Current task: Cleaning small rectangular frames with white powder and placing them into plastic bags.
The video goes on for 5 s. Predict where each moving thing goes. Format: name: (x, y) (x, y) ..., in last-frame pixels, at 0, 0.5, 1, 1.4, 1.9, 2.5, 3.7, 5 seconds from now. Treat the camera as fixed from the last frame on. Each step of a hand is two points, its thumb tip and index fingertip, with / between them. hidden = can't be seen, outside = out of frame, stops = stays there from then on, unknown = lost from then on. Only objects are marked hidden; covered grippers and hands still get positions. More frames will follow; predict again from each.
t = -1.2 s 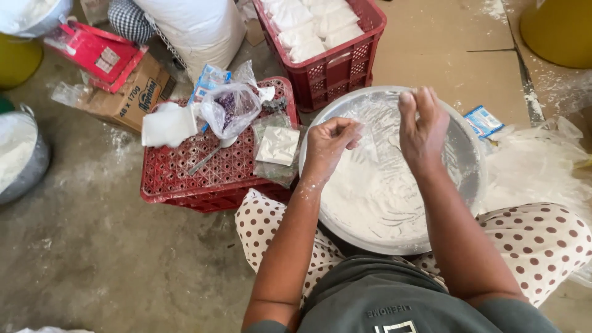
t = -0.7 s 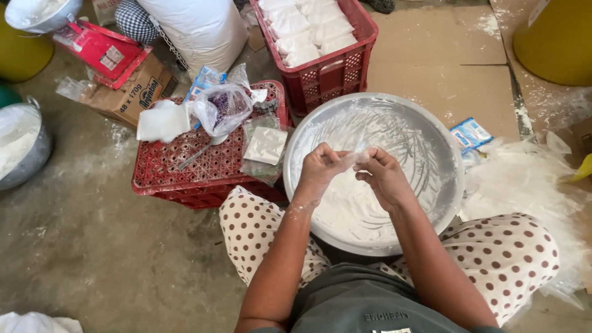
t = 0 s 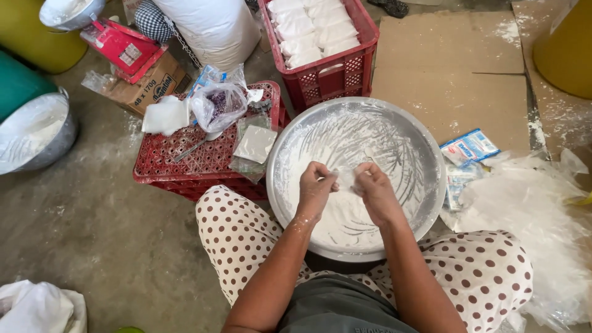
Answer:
small clear plastic bag: (346, 179) (345, 178) (336, 188) (319, 180) (326, 184) (324, 189) (302, 173) (318, 179)
small white plastic spoon: hidden (370, 162) (370, 162) (370, 162) (370, 162) (370, 162) (352, 181) (355, 173)
left hand: (336, 177)/(329, 173) (334, 174)/(329, 169) (333, 193)/(333, 179) (314, 179)/(309, 168) (316, 188)/(316, 182) (314, 186)/(331, 177) (292, 173)/(307, 159) (308, 190)/(322, 169)
right hand: (354, 174)/(359, 175) (361, 171)/(363, 172) (348, 180)/(349, 182) (321, 184)/(330, 180) (340, 190)/(343, 183) (339, 196)/(330, 192) (357, 184)/(357, 183) (370, 165)/(366, 168)

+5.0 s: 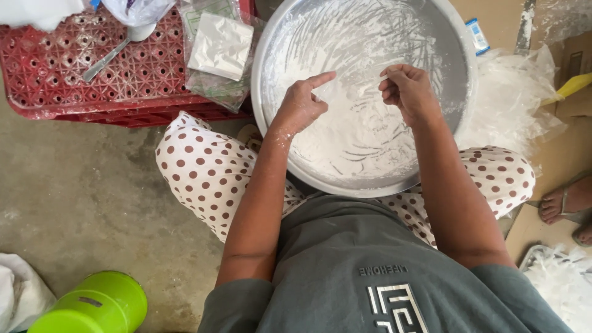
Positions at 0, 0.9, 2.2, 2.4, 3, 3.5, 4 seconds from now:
small clear plastic bag: (327, 93) (327, 85) (330, 90) (337, 90) (331, 96) (346, 95) (361, 94)
small white plastic spoon: (376, 83) (367, 73) (362, 78) (350, 82) (372, 105) hidden hidden
left hand: (315, 110)/(331, 78) (320, 101)/(326, 69) (326, 104)/(334, 75) (332, 106)/(339, 76) (324, 91)/(334, 76) (334, 98)/(341, 82) (368, 124)/(371, 67)
right hand: (390, 70)/(383, 74) (391, 62)/(380, 64) (385, 58)/(377, 65) (362, 70)/(357, 73) (387, 96)/(386, 92) (358, 93)/(364, 90) (376, 83)/(374, 82)

